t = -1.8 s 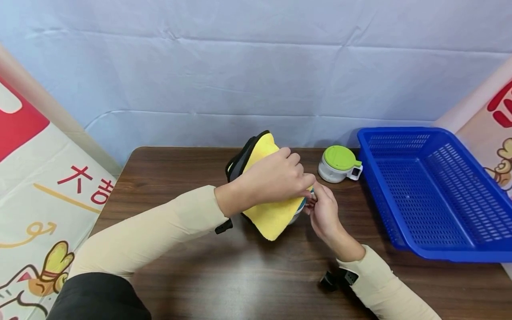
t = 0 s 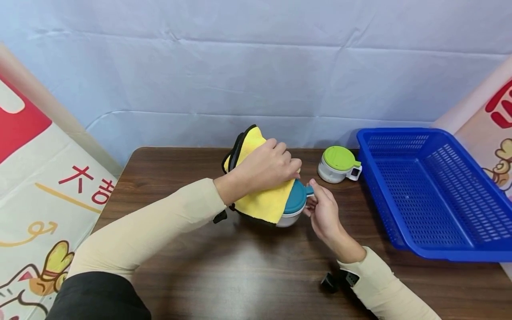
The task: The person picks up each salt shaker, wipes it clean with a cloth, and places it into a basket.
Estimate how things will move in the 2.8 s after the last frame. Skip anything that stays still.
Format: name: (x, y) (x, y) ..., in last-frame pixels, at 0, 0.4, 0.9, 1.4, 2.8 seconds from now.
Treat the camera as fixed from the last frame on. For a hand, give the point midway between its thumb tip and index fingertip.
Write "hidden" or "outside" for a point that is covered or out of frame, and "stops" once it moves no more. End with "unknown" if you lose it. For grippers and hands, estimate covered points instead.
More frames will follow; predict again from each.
yellow cloth with black trim: (258, 178) (253, 172) (238, 154) (230, 176) (214, 225)
salt shaker with teal lid: (290, 203) (287, 203) (287, 201) (290, 199) (308, 187)
left hand: (299, 170) (295, 164) (275, 156) (260, 167) (248, 212)
right hand: (315, 188) (315, 187) (320, 187) (323, 187) (343, 175)

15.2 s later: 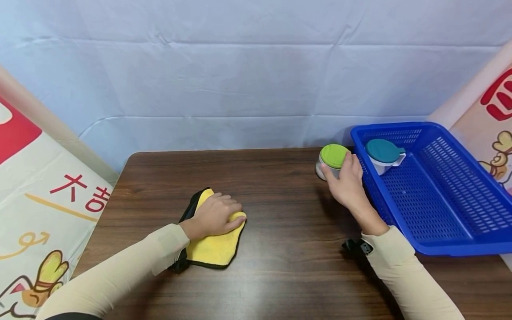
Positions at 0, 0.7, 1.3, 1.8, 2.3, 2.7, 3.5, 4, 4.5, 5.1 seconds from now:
salt shaker with green lid: (334, 162) (334, 163) (332, 163) (331, 163) (329, 163) (328, 162) (328, 163) (328, 164) (326, 169) (318, 170)
right hand: (343, 158) (350, 161) (350, 164) (356, 166) (358, 167) (356, 169) (349, 171) stops

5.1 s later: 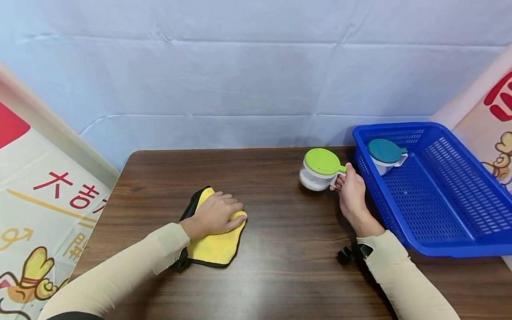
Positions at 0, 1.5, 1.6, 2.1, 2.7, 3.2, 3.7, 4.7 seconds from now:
yellow cloth with black trim: (214, 228) (211, 220) (216, 220) (242, 218) (259, 213) (258, 207) (258, 206) (253, 206)
salt shaker with green lid: (319, 170) (295, 178) (294, 179) (284, 181) (278, 177) stops
left hand: (247, 217) (237, 201) (242, 201) (265, 198) (288, 194) (293, 189) (290, 189) (285, 191)
right hand: (353, 172) (330, 176) (329, 177) (318, 179) (313, 184) (312, 187) stops

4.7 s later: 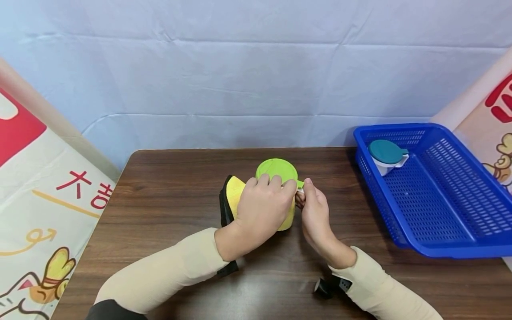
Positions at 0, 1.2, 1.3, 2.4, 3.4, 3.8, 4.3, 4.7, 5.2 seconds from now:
yellow cloth with black trim: (254, 206) (249, 208) (248, 207) (243, 207) (229, 195) (221, 190) (221, 193) (225, 197) (241, 215)
salt shaker with green lid: (277, 175) (280, 181) (280, 182) (284, 193) (286, 200) (286, 200) (286, 193) stops
left hand: (286, 191) (281, 195) (279, 196) (274, 203) (260, 190) (250, 180) (250, 181) (255, 185) (273, 203)
right hand: (313, 191) (316, 191) (316, 192) (321, 191) (323, 193) (323, 191) (323, 188) stops

